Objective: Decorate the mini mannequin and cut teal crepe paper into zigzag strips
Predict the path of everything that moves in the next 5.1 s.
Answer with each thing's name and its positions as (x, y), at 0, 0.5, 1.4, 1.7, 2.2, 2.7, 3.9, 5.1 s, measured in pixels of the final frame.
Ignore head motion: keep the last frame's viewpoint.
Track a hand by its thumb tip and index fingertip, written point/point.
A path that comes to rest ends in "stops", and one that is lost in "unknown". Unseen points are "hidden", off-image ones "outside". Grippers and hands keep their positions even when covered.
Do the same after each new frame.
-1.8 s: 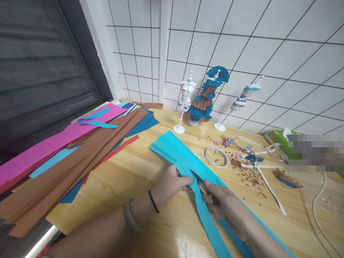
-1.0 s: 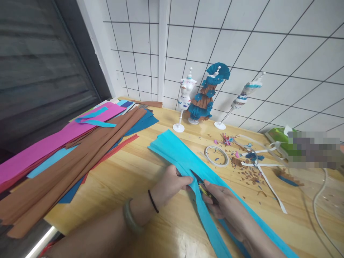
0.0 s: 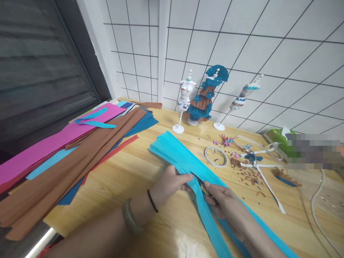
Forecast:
teal crepe paper sheet: (198, 170) (199, 171) (198, 169) (198, 169) (198, 169) (199, 169) (196, 168) (192, 175)
black and yellow scissors: (203, 186) (203, 186) (201, 183) (200, 182) (200, 182) (200, 180) (198, 177) (196, 173)
left hand: (198, 176)/(196, 174) (195, 176)/(193, 171) (194, 175)/(193, 170) (193, 175)/(192, 170) (193, 175)/(192, 171) (191, 170)/(189, 165) (192, 170)/(190, 166) (188, 163)/(185, 159)
right hand: (202, 179)/(213, 202) (201, 178)/(211, 200) (199, 176)/(211, 197) (198, 174)/(208, 195) (197, 175)/(209, 195) (196, 173)/(207, 193) (195, 170)/(208, 189) (192, 166)/(204, 183)

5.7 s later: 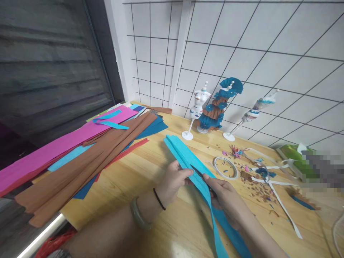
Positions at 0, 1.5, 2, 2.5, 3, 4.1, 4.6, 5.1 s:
black and yellow scissors: (206, 180) (202, 173) (201, 171) (199, 170) (198, 169) (197, 166) stops
left hand: (198, 171)/(196, 167) (194, 167)/(190, 166) (193, 168)/(188, 166) (193, 168)/(189, 166) (194, 167)/(188, 166) (186, 158)/(183, 154) stops
right hand: (203, 173)/(213, 192) (199, 169)/(202, 187) (196, 169)/(192, 180) (195, 167)/(191, 179) (194, 166)/(193, 180) (192, 163)/(188, 174) stops

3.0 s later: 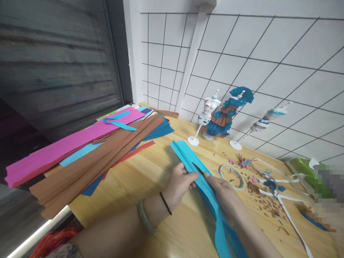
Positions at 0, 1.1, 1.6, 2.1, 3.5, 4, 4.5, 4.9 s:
black and yellow scissors: (205, 176) (204, 173) (204, 172) (203, 171) (203, 170) (202, 169) stops
left hand: (201, 174)/(195, 172) (193, 164)/(190, 159) (194, 164)/(190, 160) (195, 164)/(190, 159) (197, 165)/(193, 160) (195, 162)/(193, 160) (191, 158)/(187, 154) (191, 158)/(186, 156)
right hand: (201, 172)/(199, 187) (199, 170)/(194, 180) (199, 170)/(197, 181) (199, 170)/(197, 179) (199, 166)/(197, 179) (199, 166)/(199, 181) (198, 167)/(195, 178) (196, 165)/(192, 173)

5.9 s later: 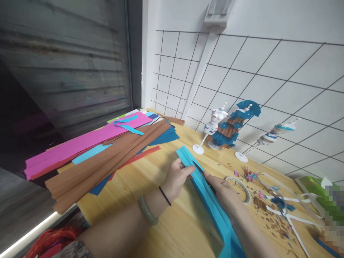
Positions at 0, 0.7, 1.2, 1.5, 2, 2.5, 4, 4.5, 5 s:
black and yellow scissors: (205, 175) (205, 177) (204, 174) (203, 173) (202, 175) (202, 172) (202, 168) stops
left hand: (198, 168)/(192, 165) (195, 163)/(192, 163) (196, 165)/(193, 163) (198, 165)/(194, 164) (192, 160)/(191, 157) (192, 161)/(189, 159) (193, 160)/(190, 158) (194, 162)/(190, 160) (190, 159)/(188, 153)
right hand: (202, 172)/(197, 183) (202, 173)/(210, 191) (201, 169)/(197, 183) (200, 169)/(201, 185) (199, 170)/(198, 185) (199, 168)/(196, 183) (199, 166)/(199, 182) (199, 165)/(199, 181) (199, 164)/(207, 183)

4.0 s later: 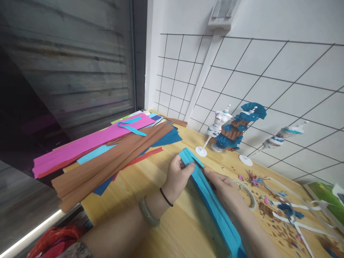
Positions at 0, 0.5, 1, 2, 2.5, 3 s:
teal crepe paper sheet: (219, 216) (221, 218) (221, 221) (222, 220) (222, 220) (224, 223)
left hand: (196, 163)/(192, 160) (197, 165)/(193, 163) (193, 161)/(191, 155) (195, 162)/(193, 156) (194, 160)/(192, 154) (194, 159)/(192, 147)
right hand: (202, 169)/(202, 185) (202, 168)/(202, 185) (202, 167)/(211, 187) (202, 166)/(213, 186) stops

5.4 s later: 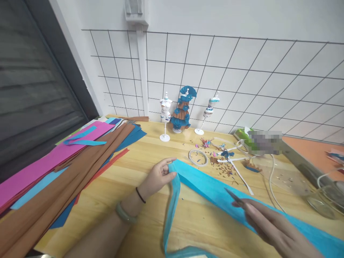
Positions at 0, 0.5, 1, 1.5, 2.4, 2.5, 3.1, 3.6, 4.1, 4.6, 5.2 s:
teal crepe paper sheet: (234, 203) (230, 199) (230, 199) (230, 200) (218, 203) (217, 203) (206, 198) (204, 197) (202, 196) (201, 195) (197, 194)
black and yellow scissors: hidden (194, 193) (196, 197) (191, 196) (188, 181) (187, 180) (182, 175) (181, 174) stops
left hand: (179, 174)/(178, 160) (177, 170)/(177, 166) (175, 172)/(168, 177) (177, 174)/(174, 176) (178, 178)/(179, 182) (177, 178)/(179, 182) (177, 174)/(179, 179) (177, 174)/(179, 178) (177, 174)/(181, 177) (174, 168)/(178, 175) (175, 168)/(177, 176)

